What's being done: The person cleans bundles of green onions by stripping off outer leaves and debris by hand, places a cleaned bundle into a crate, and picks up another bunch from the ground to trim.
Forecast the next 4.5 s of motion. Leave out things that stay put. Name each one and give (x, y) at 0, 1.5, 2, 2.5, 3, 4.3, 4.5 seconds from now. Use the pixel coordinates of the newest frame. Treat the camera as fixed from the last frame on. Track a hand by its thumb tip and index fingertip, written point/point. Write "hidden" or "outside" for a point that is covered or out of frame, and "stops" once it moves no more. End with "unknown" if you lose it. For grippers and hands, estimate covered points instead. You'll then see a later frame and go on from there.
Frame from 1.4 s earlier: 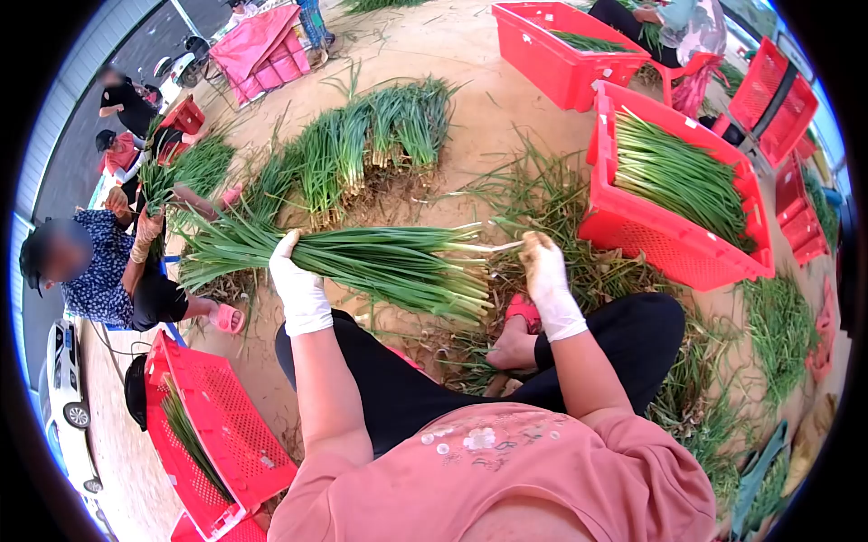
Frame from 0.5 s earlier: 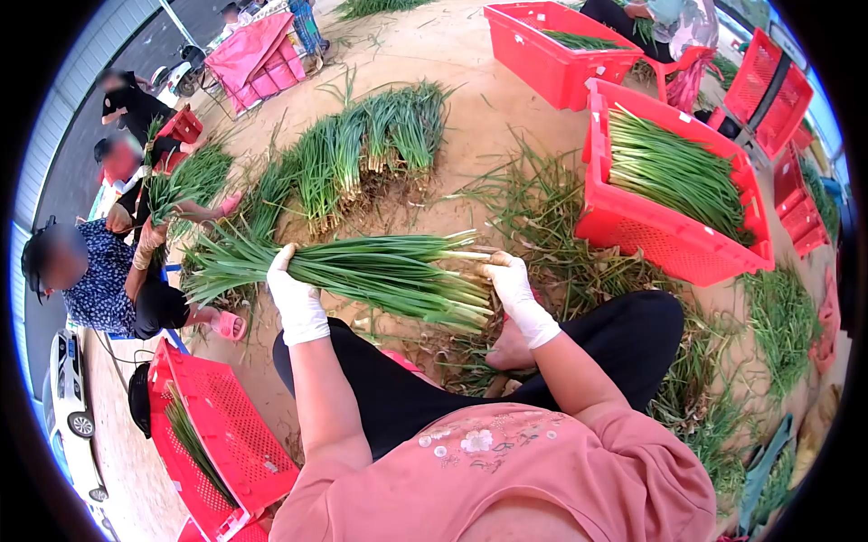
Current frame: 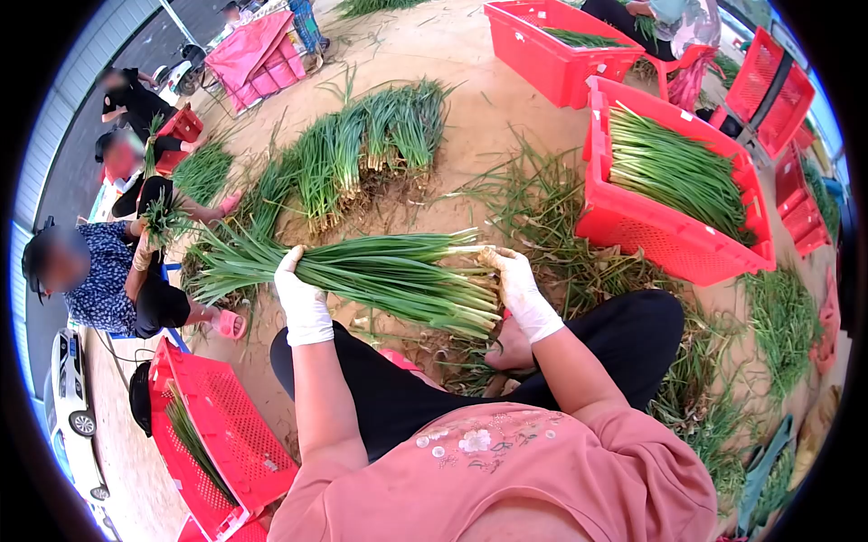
bunch of green onions: (353, 271) (320, 280) (311, 289) (315, 302) (288, 305) (301, 300) (301, 300)
left hand: (293, 248)/(298, 250) (275, 258)/(274, 252) (277, 280)/(268, 258) (273, 294)/(268, 269) (244, 304)/(232, 283) (284, 314)/(273, 288) (295, 310)/(285, 286)
right hand: (486, 250)/(483, 249) (547, 236)/(547, 234) (443, 276)/(437, 232) (413, 300)/(401, 287) (520, 255)/(533, 246) (419, 305)/(417, 296) (429, 264)/(426, 263)

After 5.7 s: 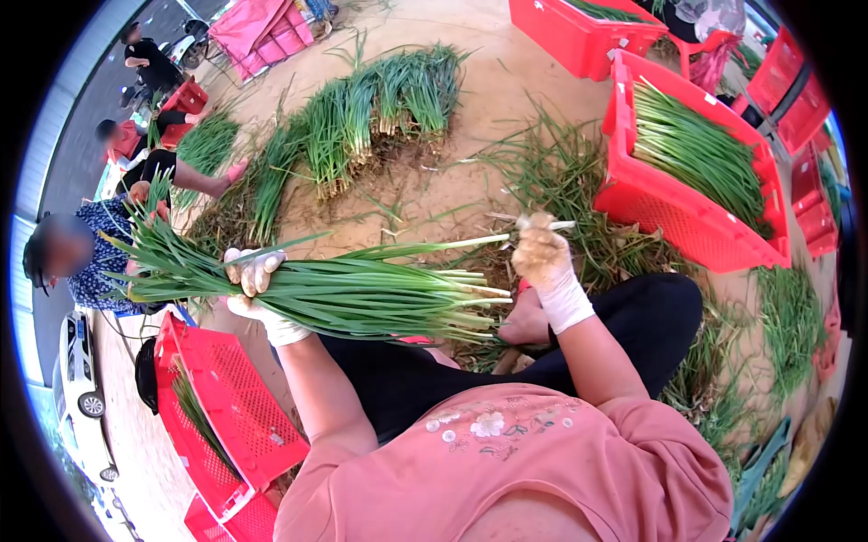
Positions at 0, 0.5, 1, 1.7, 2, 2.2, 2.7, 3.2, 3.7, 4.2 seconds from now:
bunch of green onions: (309, 289) (298, 286) (299, 291) (264, 298) (295, 265) (298, 260) (307, 258) (312, 255) (322, 243) (322, 240)
left hand: (242, 295)/(234, 284) (241, 303)/(229, 286) (258, 303)/(245, 282) (243, 319)/(231, 295) (270, 282)/(262, 257) (258, 273)/(247, 250) (271, 253)/(259, 230) (255, 242)/(252, 231) (240, 238)/(247, 237) (250, 230)/(257, 229)
right hand: (549, 230)/(550, 225) (454, 293)/(453, 273) (471, 261)/(469, 272) (428, 274)/(432, 272) (495, 247)/(502, 250) (564, 233)/(574, 230) (452, 259)/(448, 247) (525, 213)/(527, 209) (461, 230)/(461, 225) (448, 234)/(451, 223)

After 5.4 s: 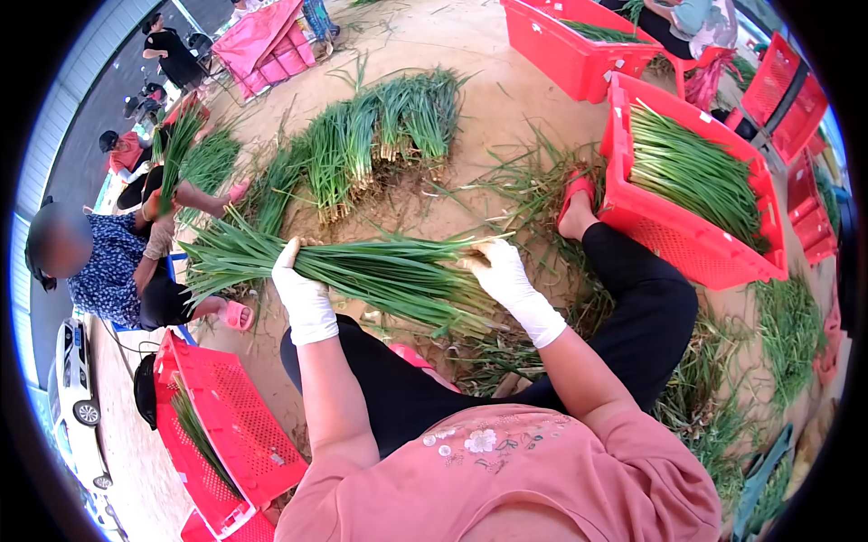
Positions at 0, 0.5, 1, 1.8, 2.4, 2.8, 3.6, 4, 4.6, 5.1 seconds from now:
bunch of green onions: (342, 268) (339, 273) (330, 273) (334, 267) (333, 266) (321, 267) (327, 245) (336, 253) (319, 241) (329, 223)
left hand: (294, 240)/(299, 242) (281, 246)/(285, 247) (271, 251)/(275, 253) (270, 248)/(276, 248) (268, 249)/(274, 248) (262, 255)/(267, 254) (352, 232)/(353, 231) (308, 230)/(312, 229) (283, 222)/(274, 211) (288, 228)/(271, 210)
right hand: (465, 261)/(467, 252) (537, 227)/(533, 229) (457, 271)/(460, 264) (468, 264)/(472, 256) (488, 264)/(482, 260) (463, 279)/(470, 268) (395, 263)/(395, 270) (471, 287)/(475, 292) (511, 301)/(513, 299) (420, 272)/(426, 261)

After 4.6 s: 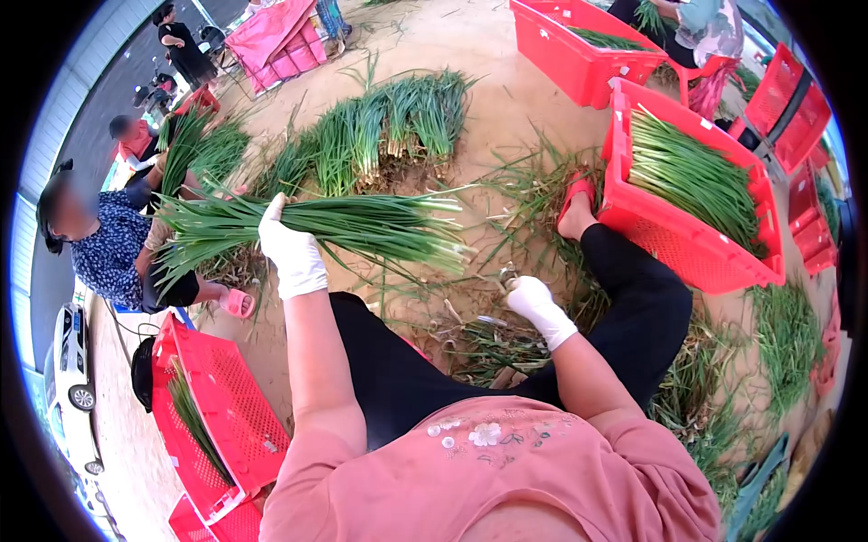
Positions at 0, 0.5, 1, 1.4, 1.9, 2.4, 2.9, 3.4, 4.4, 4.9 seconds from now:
bunch of green onions: (325, 225) (335, 209) (365, 198) (391, 224) (385, 225) (389, 242) (373, 245) (372, 254) (360, 243) (343, 248)
left hand: (292, 205)/(284, 194) (296, 211)/(280, 193) (300, 226)/(287, 204) (303, 235)/(313, 233) (306, 240)/(311, 236) (311, 252)/(319, 249) (327, 259)/(302, 241) (340, 256)/(320, 238) (295, 240)/(302, 236) (280, 238)/(290, 235)
right hand: (509, 294)/(511, 293) (421, 259)/(427, 250) (514, 257)/(548, 220) (576, 186)/(569, 187) (503, 233)/(509, 222) (525, 223)/(524, 226) (500, 238)/(503, 231) (472, 263)/(472, 252) (559, 218)/(564, 202) (484, 263)/(484, 261)

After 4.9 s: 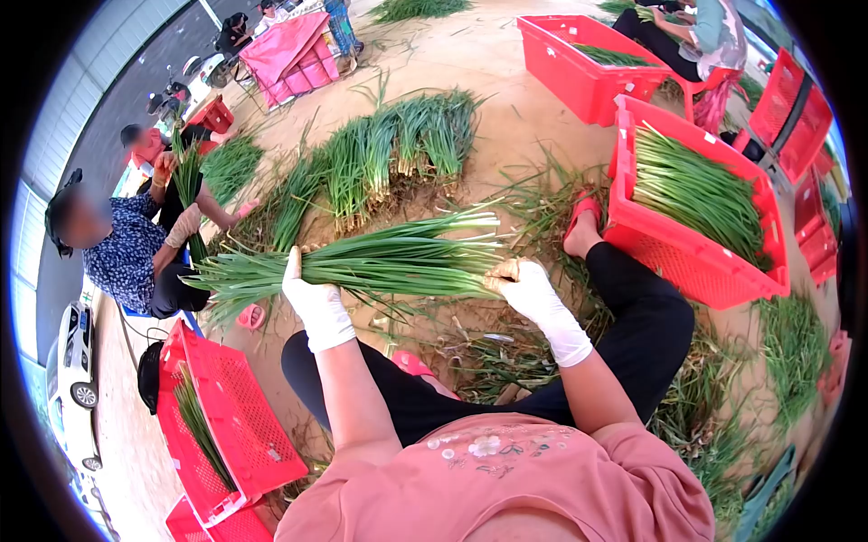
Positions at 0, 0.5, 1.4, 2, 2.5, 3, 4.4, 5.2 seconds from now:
bunch of green onions: (353, 263) (344, 270) (370, 270) (371, 274) (340, 267) (386, 204) (479, 257) (450, 270)
left hand: (293, 252)/(302, 249) (281, 260)/(289, 260) (326, 239)/(334, 237) (332, 241)/(339, 244) (310, 271)/(293, 241) (375, 149)/(379, 155) (492, 335)/(481, 321) (456, 323)/(461, 321)
right hand: (489, 280)/(488, 278) (553, 247)/(560, 260) (481, 274)/(481, 264) (484, 289)/(483, 276) (568, 285)/(579, 271) (457, 281)/(433, 245) (527, 243)/(527, 250) (509, 285)/(514, 294)

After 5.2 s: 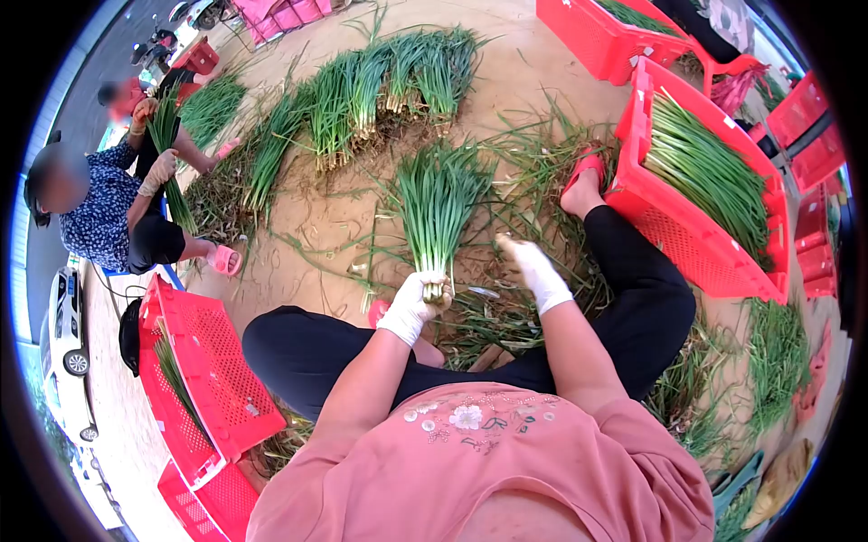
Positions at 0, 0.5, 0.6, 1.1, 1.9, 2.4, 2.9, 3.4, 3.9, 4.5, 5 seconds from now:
bunch of green onions: (435, 220) (442, 217) (444, 216) (455, 212) (457, 218) (460, 217) (461, 215) (456, 212) (454, 215) (458, 212) (441, 193)
left hand: (439, 279)/(445, 276) (446, 276)/(450, 272) (448, 280)/(450, 275) (456, 278)/(458, 273) (468, 283)/(471, 277) (469, 293)/(472, 282) (469, 296)/(469, 287) (472, 296)/(471, 283) (463, 285)/(468, 272) (459, 275)/(466, 274) (441, 265)/(443, 248)
right hand: (500, 241)/(504, 249) (449, 264)/(448, 266) (453, 258)/(475, 227) (482, 230)/(482, 230) (473, 273)/(466, 275) (469, 268)/(484, 254) (473, 263)/(471, 263) (470, 273)/(471, 263) (488, 275)/(475, 266) (499, 263)/(504, 263) (512, 316)/(518, 300)

